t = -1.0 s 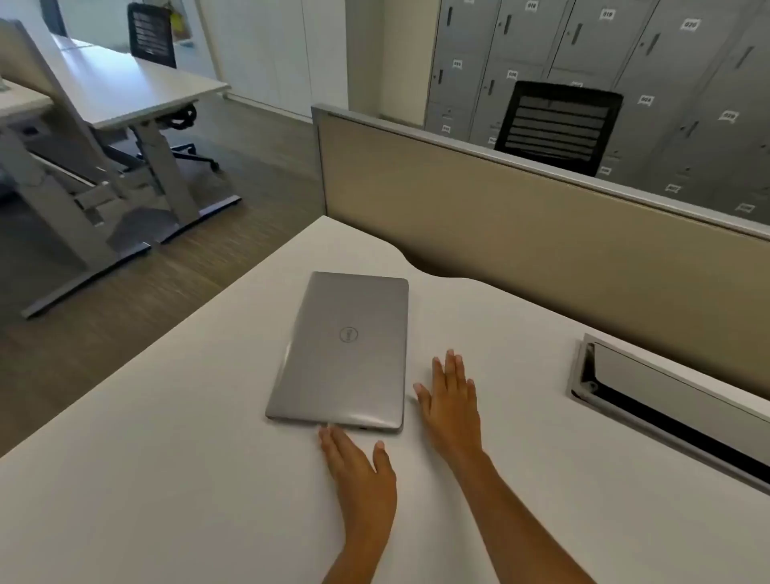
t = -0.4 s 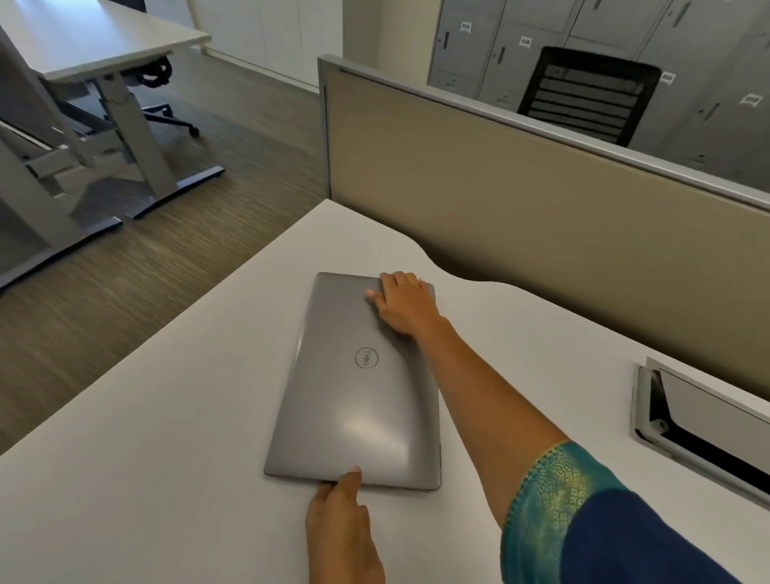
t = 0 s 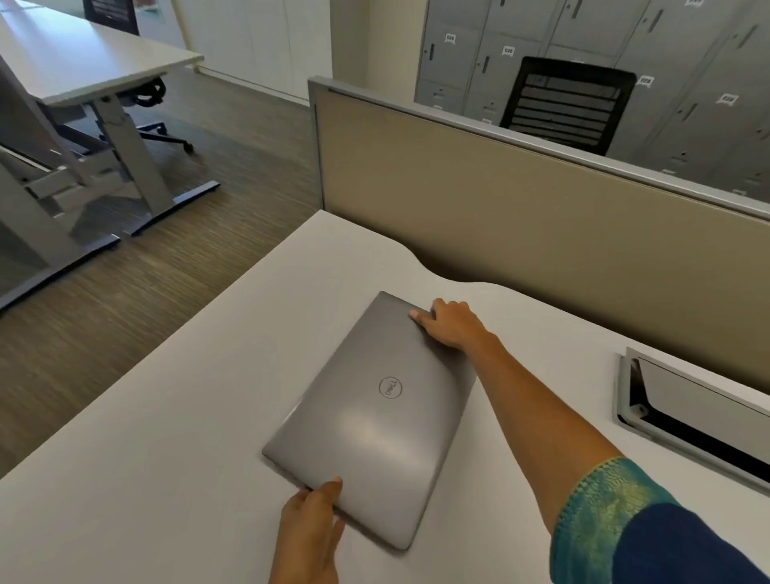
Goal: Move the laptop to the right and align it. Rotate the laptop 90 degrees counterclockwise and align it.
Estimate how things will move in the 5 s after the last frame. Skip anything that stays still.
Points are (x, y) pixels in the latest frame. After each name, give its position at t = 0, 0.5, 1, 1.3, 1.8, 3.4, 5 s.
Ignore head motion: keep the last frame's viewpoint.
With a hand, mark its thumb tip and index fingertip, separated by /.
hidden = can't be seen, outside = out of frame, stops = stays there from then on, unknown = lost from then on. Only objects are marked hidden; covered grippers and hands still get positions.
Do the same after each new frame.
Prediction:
silver Dell laptop: (390, 389) (498, 491) outside outside outside outside outside
left hand: (341, 483)/(335, 476) (376, 518)/(365, 496) outside outside outside outside outside
right hand: (413, 311)/(436, 318) (565, 424)/(585, 457) outside outside outside outside outside

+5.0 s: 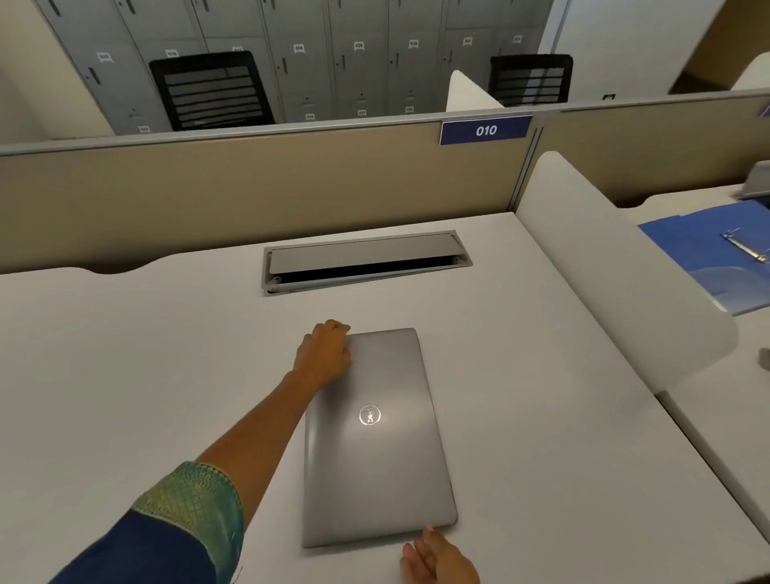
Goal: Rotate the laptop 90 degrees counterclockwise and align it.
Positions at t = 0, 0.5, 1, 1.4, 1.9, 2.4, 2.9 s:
left hand: (344, 350)/(345, 329) (364, 336)/(356, 341) (350, 346)/(340, 343) (297, 393)/(287, 405) (278, 439)/(272, 442) (283, 440)/(277, 442) (285, 441)/(275, 440)

